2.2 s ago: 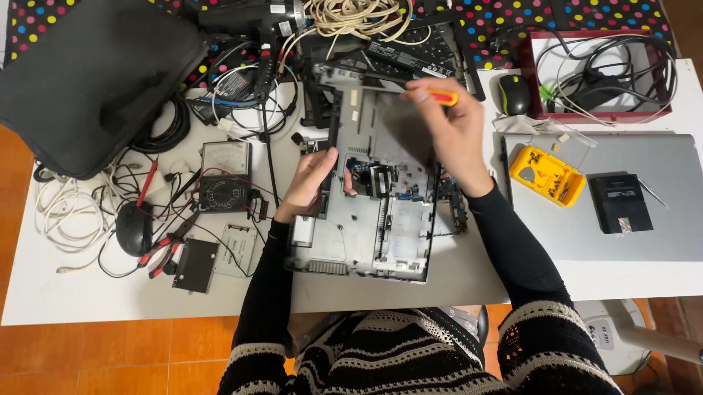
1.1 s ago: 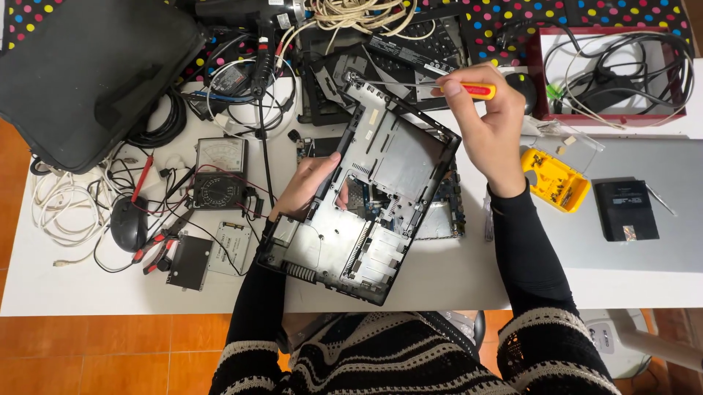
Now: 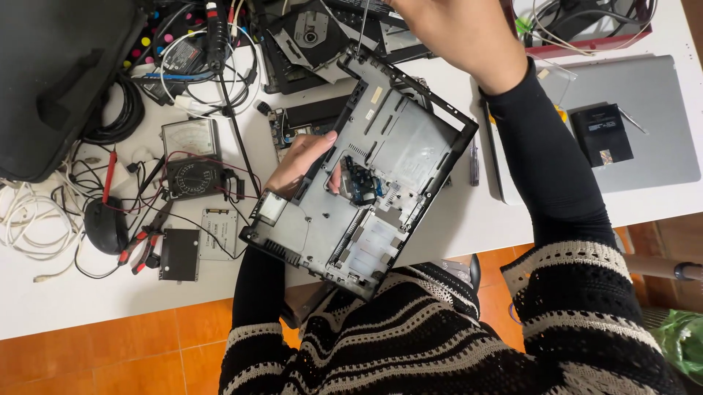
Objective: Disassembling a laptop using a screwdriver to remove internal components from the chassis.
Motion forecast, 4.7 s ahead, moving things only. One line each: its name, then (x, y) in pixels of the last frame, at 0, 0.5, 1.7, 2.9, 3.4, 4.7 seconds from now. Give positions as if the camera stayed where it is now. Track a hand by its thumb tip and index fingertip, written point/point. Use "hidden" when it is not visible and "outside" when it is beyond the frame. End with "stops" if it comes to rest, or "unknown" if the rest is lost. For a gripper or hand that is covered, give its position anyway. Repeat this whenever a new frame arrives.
yellow and red screwdriver: (386, 12) (360, 8) (358, 8) outside outside outside

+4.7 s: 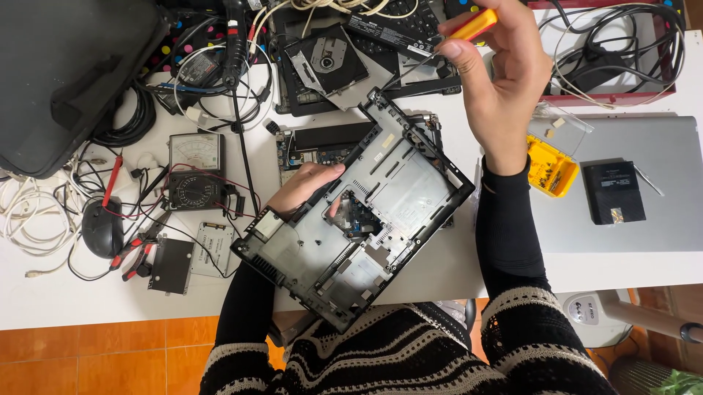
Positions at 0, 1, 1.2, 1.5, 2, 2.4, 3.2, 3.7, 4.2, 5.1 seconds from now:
black laptop bottom case: (356, 214) (353, 212) (353, 212) (352, 213) (351, 213) (352, 214) (353, 217) (355, 217) (354, 210) (351, 193)
yellow and red screwdriver: (448, 42) (444, 42) (444, 41) (446, 39) (449, 39) (442, 40) (425, 50) (407, 59) (398, 63) (455, 49)
left hand: (339, 165)/(338, 203) (339, 167)/(337, 201) (339, 168)/(339, 202) (337, 167)/(333, 205) (337, 167)/(333, 205) (340, 168)/(336, 205) (340, 171)/(339, 203) (340, 169)/(341, 204) (337, 166)/(337, 203) (320, 152)/(331, 181)
right hand: (443, 42)/(475, 6) (436, 45)/outside (436, 43)/outside (437, 44)/outside (441, 42)/outside (432, 44)/outside (416, 53)/outside (397, 65)/(411, 24) (397, 65)/(400, 28) (464, 47)/(506, 5)

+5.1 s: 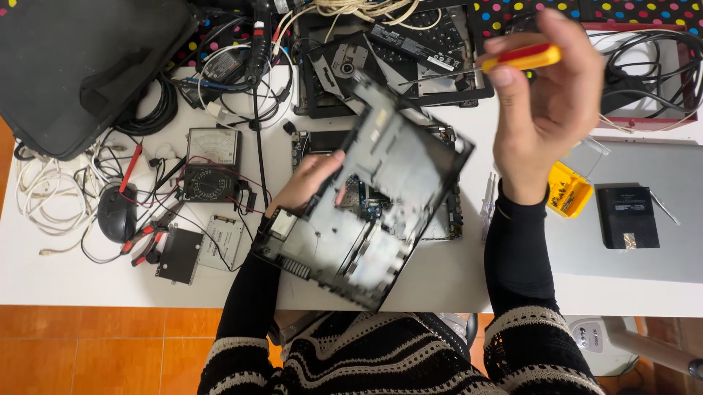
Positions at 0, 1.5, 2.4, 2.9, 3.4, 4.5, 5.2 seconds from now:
black laptop bottom case: (365, 197) (219, 80) stops
yellow and red screwdriver: (485, 66) (412, 102) (398, 98) (376, 114) (372, 116) (391, 103) (379, 116)
left hand: (338, 156)/(347, 184) (237, 129)/(221, 105) stops
right hand: (494, 64)/(539, 28) (422, 104)/(450, 85) (403, 101)/(421, 85) (375, 123)/(367, 91) (371, 127)/(370, 99) (393, 105)/(400, 80) (377, 123)/(371, 92)

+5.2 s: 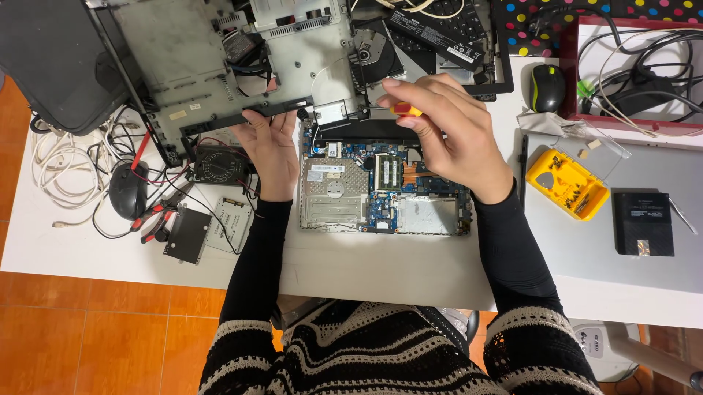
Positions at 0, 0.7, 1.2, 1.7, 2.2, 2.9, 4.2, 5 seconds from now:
black laptop bottom case: (231, 64) (231, 65) (247, 65) (256, 62) (248, 66) (242, 63) (276, 58) (287, 59)
yellow and red screwdriver: (398, 109) (406, 104) (455, 62) (464, 71) (415, 98) (405, 112) (511, 36) (521, 43)
left hand: (248, 115)/(234, 92) (248, 114)/(229, 92) (260, 115)/(244, 90) (265, 113)/(250, 87) (257, 114)/(241, 90) (255, 113)/(237, 88) (276, 115)/(268, 90) (283, 116)/(277, 91)
right hand: (395, 117)/(391, 83) (407, 113)/(417, 85) (464, 68)/(497, 54) (473, 67)/(515, 46) (411, 104)/(434, 79) (402, 120)/(415, 95) (518, 45)/(555, 37) (515, 43)/(564, 10)

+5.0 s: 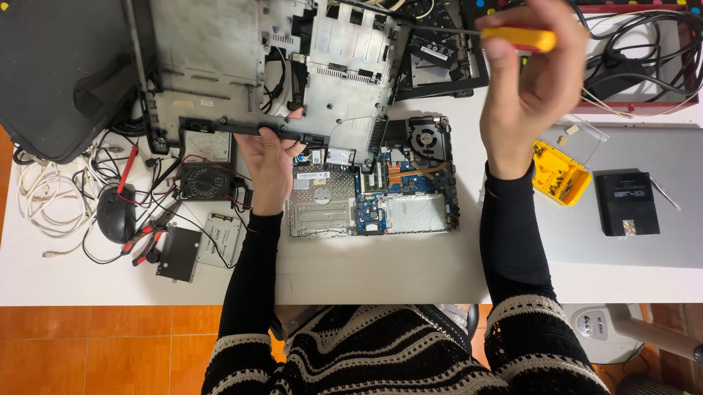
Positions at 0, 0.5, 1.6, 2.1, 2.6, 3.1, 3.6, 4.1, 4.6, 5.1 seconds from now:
black laptop bottom case: (264, 72) (205, 104) (356, 96) (323, 102) (307, 97) (312, 93) stops
yellow and red screwdriver: (485, 35) (505, 73) (486, 70) (535, 33) (467, 107) (386, 196) (353, 191) (326, 216) (331, 227) (327, 214)
left hand: (265, 128)/(258, 105) (261, 135)/(264, 112) (269, 123)/(303, 92) (304, 141)/(278, 96) (319, 145)/(275, 103) (333, 149)/(294, 107) (336, 150)/(309, 120) (334, 149)/(307, 121) (336, 150)/(310, 119) (336, 149)/(315, 122)
right hand: (480, 36)/outside (526, 32)/(509, 23) (445, 75)/(423, 50) (523, 35)/(514, 21) (607, 84)/(605, 74) (411, 237)/(433, 194) (362, 210)/(379, 189) (338, 228)/(341, 206) (346, 240)/(349, 223) (335, 227)/(340, 201)

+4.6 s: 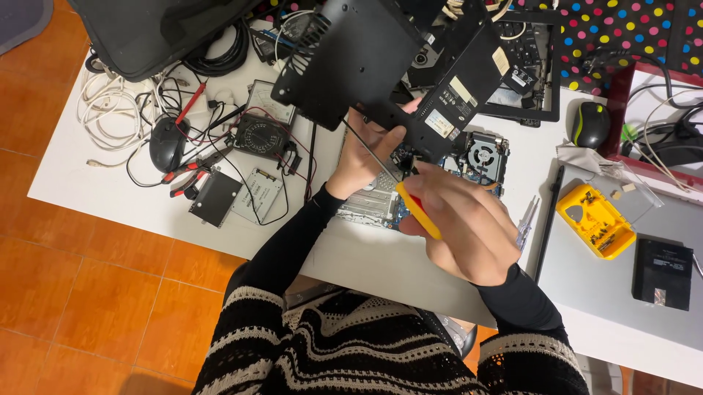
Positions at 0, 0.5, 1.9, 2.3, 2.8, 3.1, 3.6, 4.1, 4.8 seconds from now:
black laptop bottom case: (395, 70) (397, 68) (383, 44) (397, 60) (374, 45) (370, 134) (423, 111) (424, 111) (407, 108)
yellow and red screwdriver: (402, 190) (404, 176) outside (538, 105) (582, 114) (541, 138) (535, 106) (527, 111) (661, 114)
left hand: (400, 130)/(387, 93) (401, 130)/(389, 98) (358, 101)/(333, 62) (371, 111)/(352, 69) (364, 111)/(332, 79) (368, 149)/(349, 128) (352, 106)/(305, 70) (359, 106)/(374, 81) (366, 121)/(381, 99)
right hand: (408, 209)/(427, 189) (403, 193)/(426, 166) outside (493, 113)/(514, 81) (545, 89)/(553, 87) (566, 83)/(499, 87) (493, 101)/(477, 90) (493, 100)/(484, 83) (691, 126)/outside

